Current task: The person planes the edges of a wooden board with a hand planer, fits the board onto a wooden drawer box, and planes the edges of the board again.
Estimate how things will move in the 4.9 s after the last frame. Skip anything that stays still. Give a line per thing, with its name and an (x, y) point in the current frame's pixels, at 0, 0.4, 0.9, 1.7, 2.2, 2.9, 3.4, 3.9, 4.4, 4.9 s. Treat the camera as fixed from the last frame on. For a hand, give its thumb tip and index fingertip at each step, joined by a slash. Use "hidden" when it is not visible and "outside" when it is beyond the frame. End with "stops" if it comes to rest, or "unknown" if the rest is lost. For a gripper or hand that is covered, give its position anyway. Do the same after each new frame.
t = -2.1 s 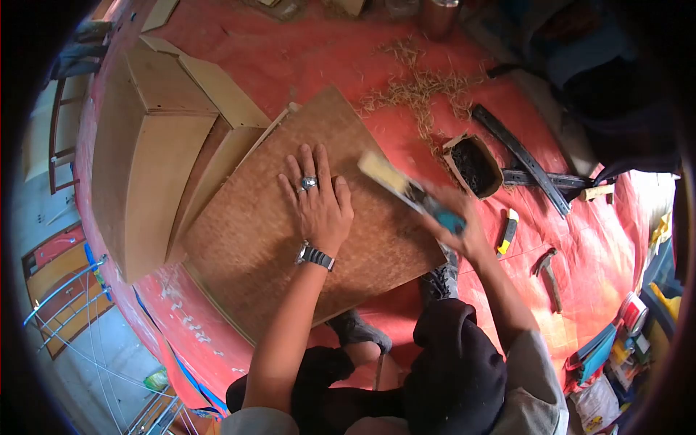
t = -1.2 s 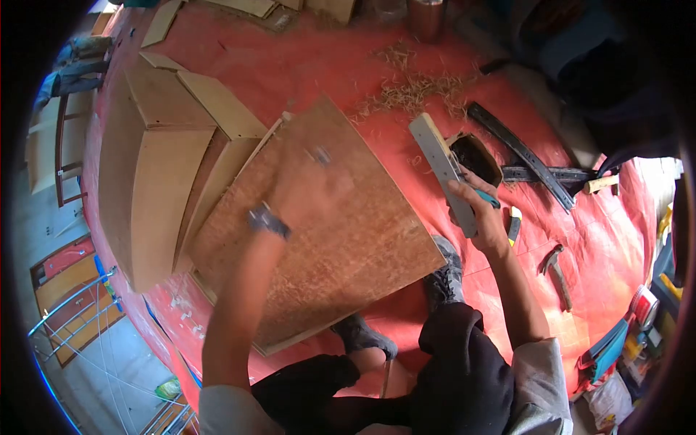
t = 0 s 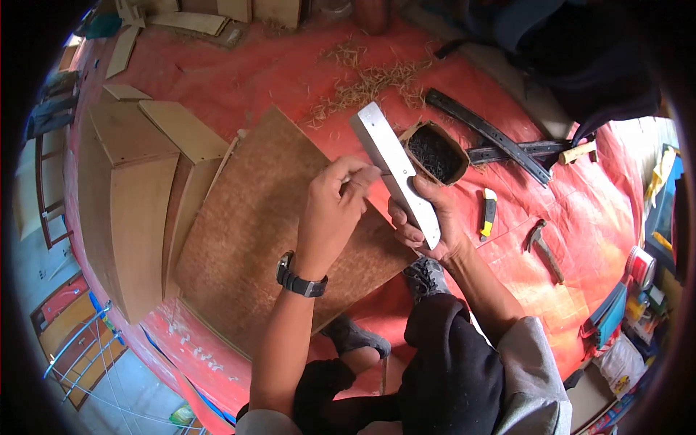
hand planer with teal blade: (397, 174) (395, 181) (399, 197) (394, 188) (433, 179) (360, 132) (237, 102) (277, 128) (261, 121) (329, 176)
left hand: (377, 178)/(366, 168) (315, 112)/(294, 83) (374, 181)/(382, 172) (316, 113)/(344, 71) (386, 211)/(381, 188) (287, 231)/(259, 209) stops
right hand: (420, 176)/(387, 180) (397, 206)/(396, 173) (391, 213)/(399, 173) (407, 212)/(407, 189) (470, 185)/(416, 193) (368, 167)/(372, 141) (255, 122)/(256, 95) (297, 152)/(293, 111) (278, 141)/(275, 109) (353, 202)/(344, 162)

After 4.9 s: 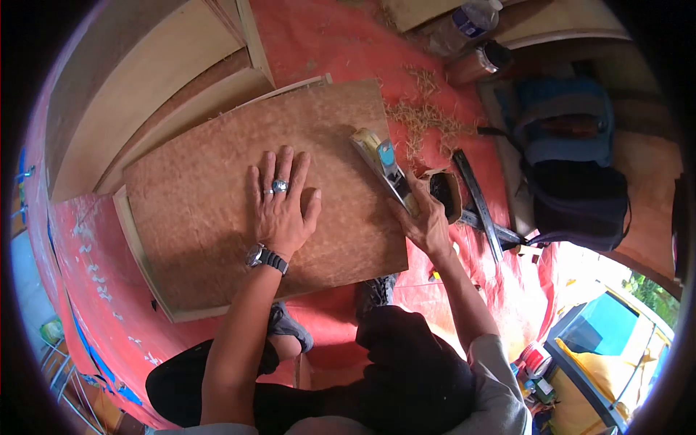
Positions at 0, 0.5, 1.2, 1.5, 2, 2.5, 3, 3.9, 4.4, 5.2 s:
hand planer with teal blade: (387, 169) (364, 84) (367, 96) (382, 223) (386, 187) (442, 318) hidden hidden hidden (456, 361)
brown plywood board: (272, 198) (272, 198) (272, 198) (272, 198) (272, 198) (272, 198) (272, 198) (272, 198) (250, 178) (239, 209)
right hand: (393, 200)/(406, 167) (376, 119)/(384, 90) (378, 134)/(385, 94) (396, 261)/(407, 227) (396, 225)/(409, 191) (430, 340)/(441, 328) unknown

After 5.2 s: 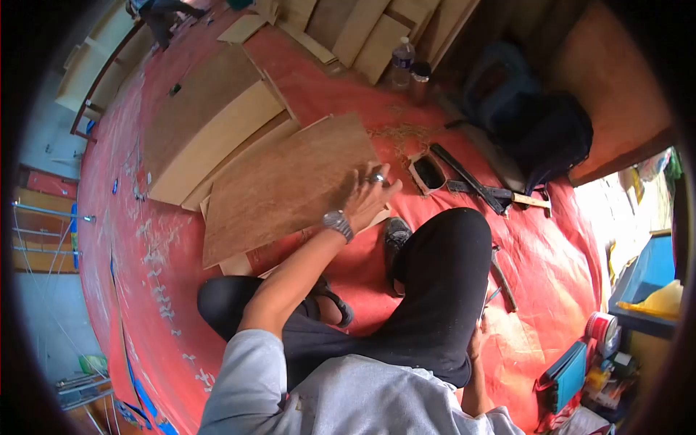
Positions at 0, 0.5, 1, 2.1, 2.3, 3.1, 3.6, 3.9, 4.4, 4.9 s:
hand planer with teal blade: (486, 299) (489, 292) (489, 291) (477, 275) (474, 269) (428, 158) (369, 123) (402, 167) (388, 145) (377, 134)
brown plywood board: (291, 187) (261, 144) (221, 120) (321, 180) (317, 180) (338, 162) (344, 168) stops
left hand: (379, 199)/(398, 181) (256, 140)/(259, 122) (195, 57)/(188, 30) (380, 125)/(386, 102) (364, 113)/(368, 95) (334, 90)/(329, 66) (328, 78)/(334, 72) (329, 78)/(334, 71) (318, 69)/(333, 70) (313, 69)/(328, 71)
right hand: (475, 316)/(478, 308) (480, 303)/(483, 298) (483, 303)/(485, 300) (473, 289)/(471, 285) (470, 282)/(470, 276) (431, 184)/(439, 164) (384, 141)/(383, 118) (411, 183)/(410, 160) (400, 160)/(398, 138) (394, 152)/(391, 128)

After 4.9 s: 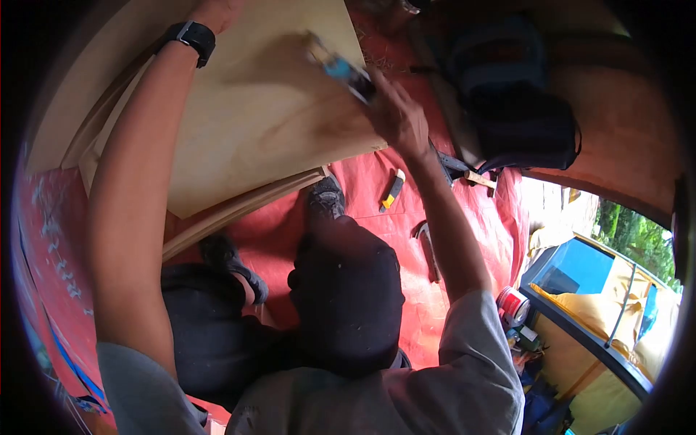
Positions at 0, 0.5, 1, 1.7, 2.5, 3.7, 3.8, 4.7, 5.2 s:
hand planer with teal blade: (344, 72) (339, 59) (350, 75) (408, 238) (415, 272) (420, 298) (421, 300) (435, 290) (459, 292)
brown plywood board: (270, 100) (266, 108) (276, 96) (281, 100) hidden hidden hidden (183, 315) (209, 309)
right hand: (361, 105)/(370, 70) (368, 99)/(375, 60) (375, 107)/(380, 67) (397, 253)/(417, 241) (405, 285)/(407, 276) (406, 309)/(413, 302) (406, 312)/(411, 306) (424, 289)/(418, 284) (464, 306)/(457, 283)

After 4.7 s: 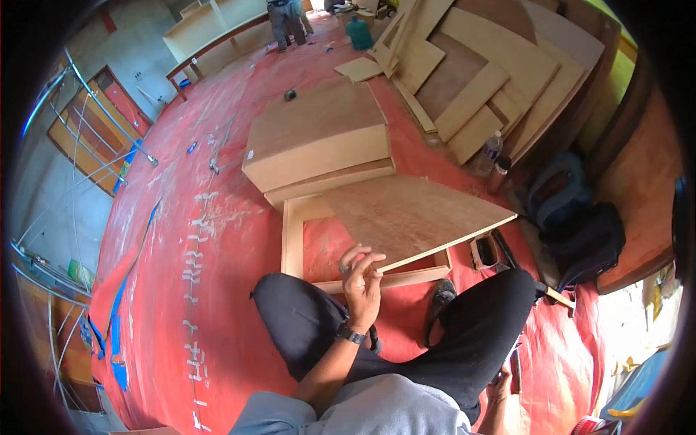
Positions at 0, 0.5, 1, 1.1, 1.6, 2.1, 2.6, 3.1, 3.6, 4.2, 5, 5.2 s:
hand planer with teal blade: (513, 368) (531, 354) (544, 354) (551, 352) (539, 362) (542, 373) (563, 368) (511, 353) (513, 291) (473, 306) (475, 310) (470, 290)
brown plywood board: (411, 217) (411, 229) (415, 229) (413, 229) (420, 236) (426, 256) (416, 242) (401, 240) (414, 237) (417, 248) stops
left hand: (383, 266)/(382, 257) (381, 290)/(380, 275) (379, 275)/(379, 273) (378, 274)/(380, 267) (388, 278)/(391, 272) (393, 312)/(394, 298) (393, 296)/(391, 291) (368, 293)/(356, 289) (422, 274)/(424, 249) (438, 261)/(449, 221) stops
right hand: (504, 367)/(500, 362) (534, 366)/(530, 350) (551, 358)/(547, 343) (557, 363)/(558, 341) (556, 365)/(544, 350) (553, 377)/(546, 365) (573, 373)/(578, 353) (514, 363)/(512, 348) (521, 297)/(508, 297) (479, 312)/(469, 307) (481, 316)/(470, 310) (477, 296)/(468, 292)

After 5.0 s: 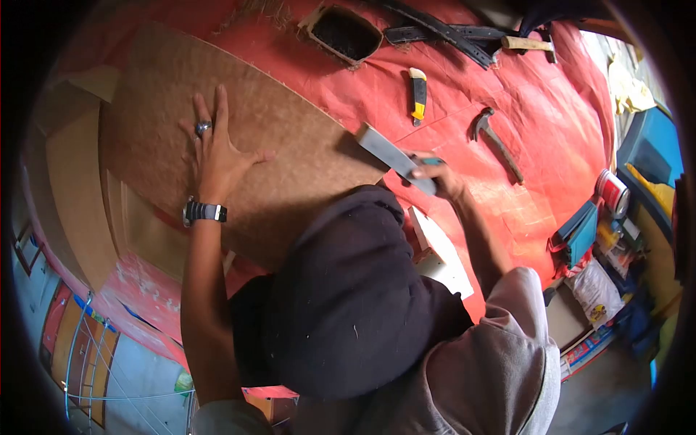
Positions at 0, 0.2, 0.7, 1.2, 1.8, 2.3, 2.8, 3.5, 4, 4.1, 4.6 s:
hand planer with teal blade: (398, 159) (366, 134) (379, 144) (360, 129) (366, 134) (341, 114) (360, 128) (296, 81) (323, 100) (296, 82) (314, 94)
right hand: (415, 174)/(389, 156) (385, 147)/(365, 133) (396, 159)/(381, 150) (376, 136)/(363, 128) (383, 148)/(371, 140) (360, 129)/(345, 118) (377, 135)/(366, 134) (313, 90)/(305, 93) (345, 118)/(330, 105) (320, 94)/(303, 94) (333, 106)/(319, 102)

